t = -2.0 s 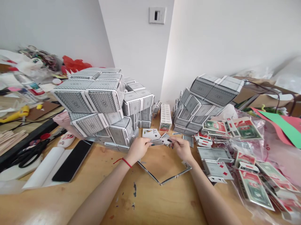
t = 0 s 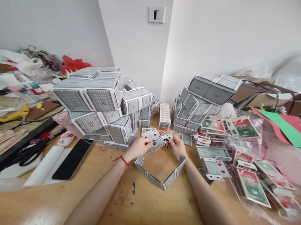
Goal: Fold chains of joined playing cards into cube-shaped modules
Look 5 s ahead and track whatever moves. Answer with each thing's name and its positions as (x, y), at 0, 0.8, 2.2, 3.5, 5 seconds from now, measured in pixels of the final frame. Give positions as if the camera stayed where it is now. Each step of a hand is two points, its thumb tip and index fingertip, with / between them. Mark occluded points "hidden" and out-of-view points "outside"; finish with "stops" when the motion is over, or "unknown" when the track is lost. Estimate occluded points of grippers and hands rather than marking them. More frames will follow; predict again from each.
chain of joined playing cards: (163, 186) (158, 200) (157, 196) (163, 141) (160, 153)
left hand: (154, 144)/(151, 151) (157, 143)/(158, 151) (154, 136)/(156, 134) (158, 148)/(158, 132) (154, 155)/(158, 154)
right hand: (167, 138)/(167, 142) (169, 138)/(168, 143) (173, 135)/(170, 130) (175, 133)/(171, 136) (171, 148)/(173, 152)

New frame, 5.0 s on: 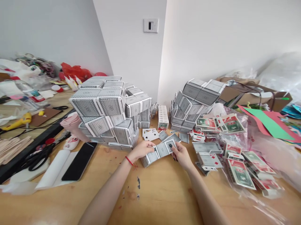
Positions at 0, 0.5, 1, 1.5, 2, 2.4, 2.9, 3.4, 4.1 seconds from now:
chain of joined playing cards: (160, 150) (161, 151) (160, 152) (159, 152) (159, 152) (160, 152) (160, 152) (162, 153) (163, 171)
left hand: (156, 152)/(159, 151) (155, 151)/(157, 150) (155, 152)/(157, 151) (153, 152)/(156, 151) (152, 152)/(156, 150) (152, 152)/(156, 150) (154, 153)/(157, 151) (162, 161)/(165, 143) (153, 146)/(152, 149)
right hand: (171, 145)/(172, 149) (170, 146)/(171, 152) (173, 146)/(175, 151) (173, 146)/(175, 151) (171, 147)/(173, 155) (169, 148)/(172, 156) (168, 148)/(171, 157) (171, 147)/(169, 139) (183, 132)/(181, 131)

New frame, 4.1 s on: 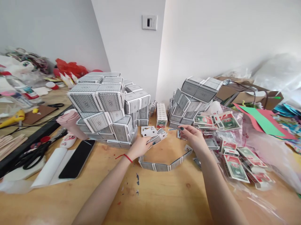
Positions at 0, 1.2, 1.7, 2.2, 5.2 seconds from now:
chain of joined playing cards: (161, 167) (156, 155) (155, 154) (153, 149) (160, 155)
left hand: (152, 143)/(151, 146) (158, 143)/(162, 138) (157, 142)/(159, 139) (157, 139)/(156, 132) (151, 130)/(154, 134)
right hand: (182, 129)/(179, 127) (165, 136)/(163, 134) (162, 140)/(162, 131) (160, 138)/(159, 136) unknown

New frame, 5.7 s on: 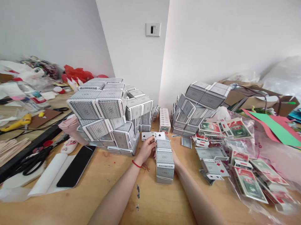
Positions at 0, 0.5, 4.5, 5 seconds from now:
chain of joined playing cards: (165, 161) (164, 161) (159, 156) (160, 160)
left hand: (158, 143)/(160, 140) (159, 142)/(160, 142) (158, 142)/(159, 146) (156, 143)/(158, 143)

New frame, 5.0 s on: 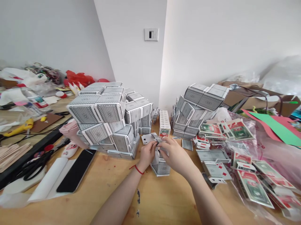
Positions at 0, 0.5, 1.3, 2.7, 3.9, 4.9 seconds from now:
chain of joined playing cards: (161, 164) (158, 161) (163, 165) (159, 181) stops
left hand: (156, 146)/(158, 146) (155, 141)/(155, 147) (155, 144)/(155, 143) (151, 137)/(156, 138) (152, 137)/(158, 139) (153, 137)/(158, 138)
right hand: (162, 151)/(157, 148) (173, 145)/(172, 152) (170, 137)/(168, 138) (167, 140)/(167, 139) stops

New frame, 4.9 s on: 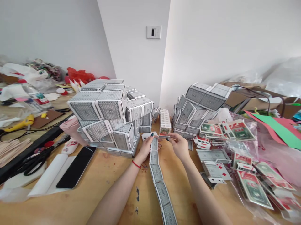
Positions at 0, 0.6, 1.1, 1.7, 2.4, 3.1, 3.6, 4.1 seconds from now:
left hand: (154, 135)/(159, 137) (154, 136)/(161, 141) (155, 136)/(161, 141) (156, 136)/(161, 143) (154, 136)/(162, 144) (156, 140)/(160, 139) (153, 136)/(157, 137) (148, 139)/(152, 139)
right hand: (170, 139)/(167, 136) (171, 137)/(168, 135) (173, 138)/(168, 134) (173, 137)/(169, 135) (171, 138)/(166, 137) (167, 140)/(162, 139) (152, 187)/(162, 188) (179, 192)/(172, 192)

